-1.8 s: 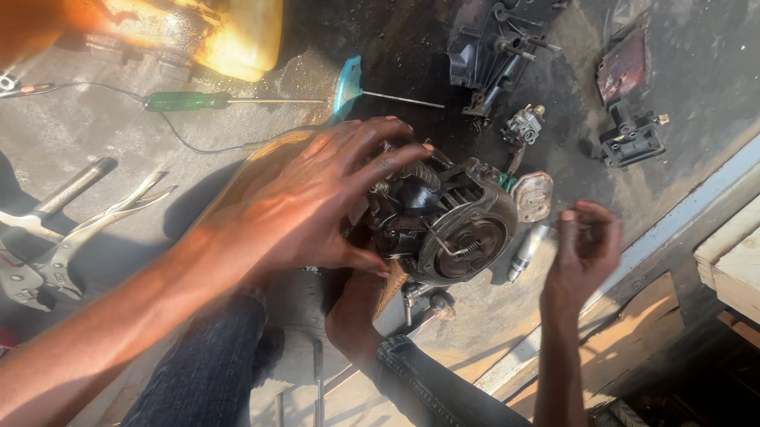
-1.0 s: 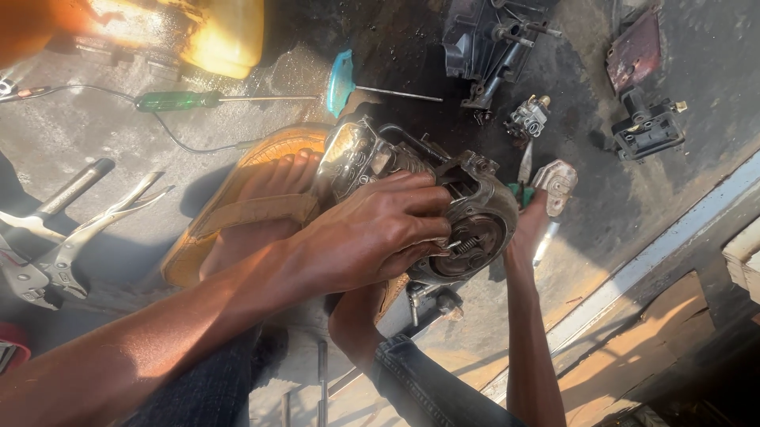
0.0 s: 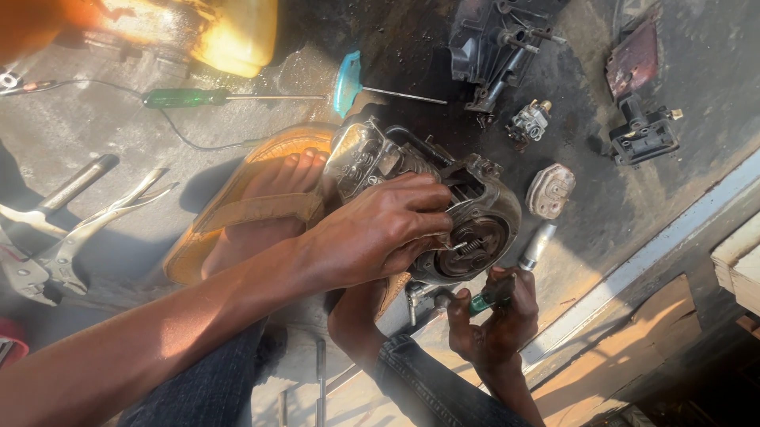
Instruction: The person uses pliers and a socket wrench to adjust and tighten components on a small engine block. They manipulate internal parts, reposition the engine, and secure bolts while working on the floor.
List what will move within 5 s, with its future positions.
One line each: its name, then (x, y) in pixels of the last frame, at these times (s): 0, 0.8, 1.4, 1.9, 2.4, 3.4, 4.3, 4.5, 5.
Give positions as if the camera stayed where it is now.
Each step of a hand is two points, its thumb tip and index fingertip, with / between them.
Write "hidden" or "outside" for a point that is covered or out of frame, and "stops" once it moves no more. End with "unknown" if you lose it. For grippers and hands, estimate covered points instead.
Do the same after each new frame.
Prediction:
green-handled pliers: (481, 300) (525, 292) (568, 347) (603, 342) (565, 331) (505, 305) (533, 289) (529, 293) (502, 292)
small L-shaped hex key: (452, 247) (445, 243) hidden hidden hidden (438, 241) (441, 245) stops
left hand: (421, 251)/(444, 233) (431, 261)/(458, 208) (509, 292)/(530, 300) (479, 280)/(544, 288) (450, 274)/(516, 273) (395, 237)/(465, 219) (418, 239)/(442, 231) (423, 241)/(440, 232) (420, 242)/(434, 227)
right hand: (461, 286)/(505, 270) (522, 325)/(519, 292) (575, 387)/(560, 320) (573, 359)/(597, 337) (542, 346)/(607, 312) (559, 379)/(560, 354) (612, 337)/(604, 324) (610, 339)/(606, 323) (629, 352)/(569, 319)

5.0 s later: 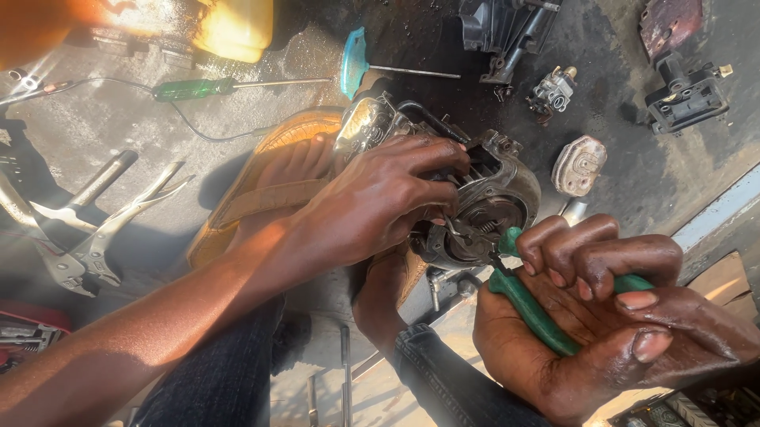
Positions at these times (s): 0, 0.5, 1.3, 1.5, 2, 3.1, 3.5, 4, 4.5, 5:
green-handled pliers: (522, 270) (537, 268) (599, 277) (584, 274) (588, 273) (547, 308) (518, 315) (487, 300) (498, 303) (505, 305)
small L-shaped hex key: (454, 228) (459, 226) (437, 215) (432, 213) (416, 206) (420, 244) (423, 244) (420, 240) stops
left hand: (435, 223)/(450, 207) (429, 217)/(457, 207) (437, 246)/(434, 230) (451, 252)/(451, 230) (403, 191)/(413, 197) (385, 227)/(418, 222) (398, 231)/(425, 220) (398, 231)/(430, 220) (392, 225)/(430, 218) (385, 229)/(421, 219)
right hand: (666, 331)/(597, 298) (662, 309)/(670, 272) (636, 307)/(721, 275) (631, 295)/(696, 261) (626, 308)/(699, 270) (613, 352)/(619, 366) (624, 398)/(617, 394) (570, 377)/(570, 382) (618, 372)/(608, 364) (632, 335)/(602, 337)

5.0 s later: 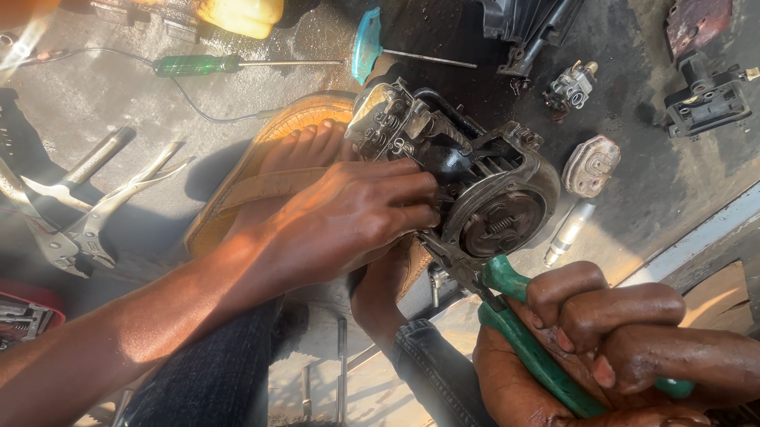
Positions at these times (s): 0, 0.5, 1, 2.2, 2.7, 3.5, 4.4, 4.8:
green-handled pliers: (511, 306) (511, 300) (574, 293) (527, 293) (514, 301) (485, 286) (525, 264) (497, 275)
small L-shaped hex key: (420, 236) (429, 232) (424, 233) (406, 211) (411, 214) (413, 212) stops
left hand: (390, 222)/(428, 214) (413, 220)/(441, 214) (405, 231)/(439, 214) (367, 227)/(390, 208) (377, 237)/(385, 231) (386, 231)/(395, 222) (369, 238)/(375, 229) (372, 249)/(370, 245)
right hand: (644, 344)/(610, 344) (618, 356)/(619, 346) (694, 319)/(673, 302) (597, 243)/(602, 214) (511, 312)/(523, 300) (499, 285)/(534, 246) (561, 262)/(568, 256) (485, 273)/(513, 252)

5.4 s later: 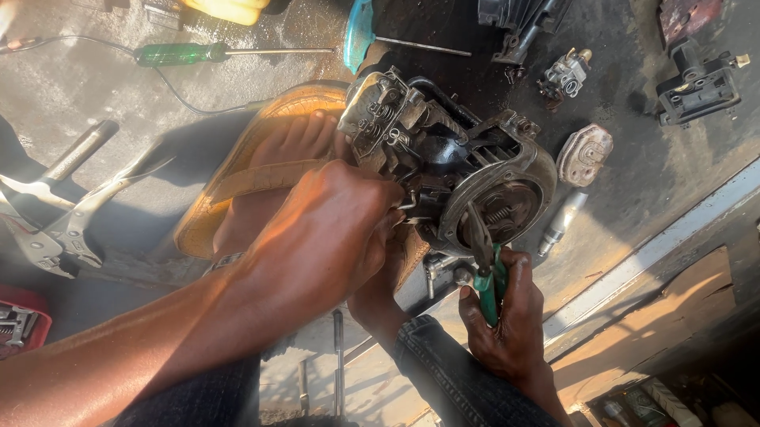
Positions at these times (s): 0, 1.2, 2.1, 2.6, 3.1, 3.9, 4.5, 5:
green-handled pliers: (487, 267) (429, 255) (454, 270) (479, 258) (567, 130) (561, 130) stops
small engine block: (454, 166) (454, 166) (454, 166) (454, 166) (442, 162) (444, 165) (466, 176) (468, 171)
left hand: (370, 237)/(374, 234) (383, 214)/(392, 208) (371, 214)/(385, 211) (387, 211)/(390, 194) (356, 219)/(401, 197) (387, 189)/(386, 202) (399, 187)/(417, 161) (403, 184)/(411, 181)
right hand: (466, 283)/(489, 260) (408, 282)/(443, 262) (423, 271)/(461, 264) (439, 266)/(481, 261) (500, 152)/(540, 147) (498, 148)/(538, 147) stops

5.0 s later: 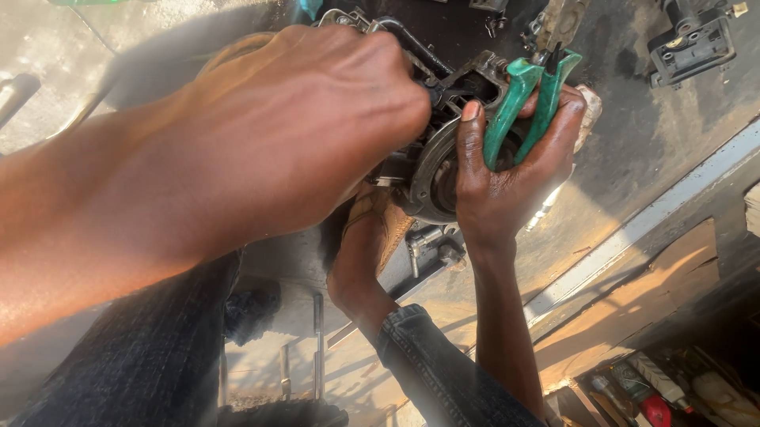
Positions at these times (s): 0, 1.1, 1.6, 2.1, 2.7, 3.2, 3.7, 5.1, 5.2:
green-handled pliers: (540, 77) (542, 78) (546, 76) (542, 76) (499, 211) (445, 231) (500, 257) (474, 256) (480, 258)
small engine block: (442, 125) (471, 115) (422, 117) stops
small L-shaped hex key: hidden hidden (410, 149) (408, 135) (396, 183) (406, 180) (407, 179) stops
left hand: (368, 140)/(377, 135) (403, 177)/(421, 151) (346, 149)/(368, 145) (371, 142)/(385, 129) (355, 183)/(389, 157) (371, 179)/(405, 146) (382, 192)/(404, 154) (365, 172)/(404, 144) (367, 179)/(401, 148)
right hand: (471, 101)/(520, 102) (477, 110)/(525, 102) (475, 102)/(519, 101) (472, 100)/(515, 108) (444, 214)/(502, 196) (415, 243)/(468, 229) (447, 269)/(471, 234) (490, 296)/(474, 226) (499, 304)/(479, 226)

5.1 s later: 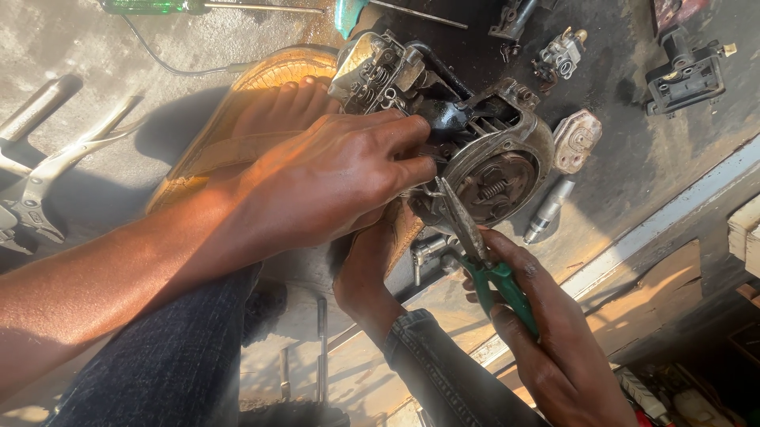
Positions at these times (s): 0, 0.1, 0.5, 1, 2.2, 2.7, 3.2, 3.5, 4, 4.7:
green-handled pliers: (484, 267) (491, 269) (503, 289) (546, 263) (564, 274) (557, 255) (553, 228) (532, 232) (527, 257) (597, 223)
left hand: (385, 183)/(425, 159) (387, 190)/(422, 162) (404, 183)/(434, 157) (394, 188)/(433, 163) (391, 186)/(422, 161) (387, 189)/(420, 163) (388, 189)/(423, 161) (390, 185)/(422, 162) stops
right hand: (499, 305)/(486, 239) (508, 313)/(491, 239) (503, 356)/(490, 293) (517, 288)/(571, 267) (593, 363)/(540, 312) (550, 251)/(526, 237) (586, 296)/(574, 234) (553, 308)/(571, 270) (545, 295)/(575, 279) (680, 257)/(679, 258)

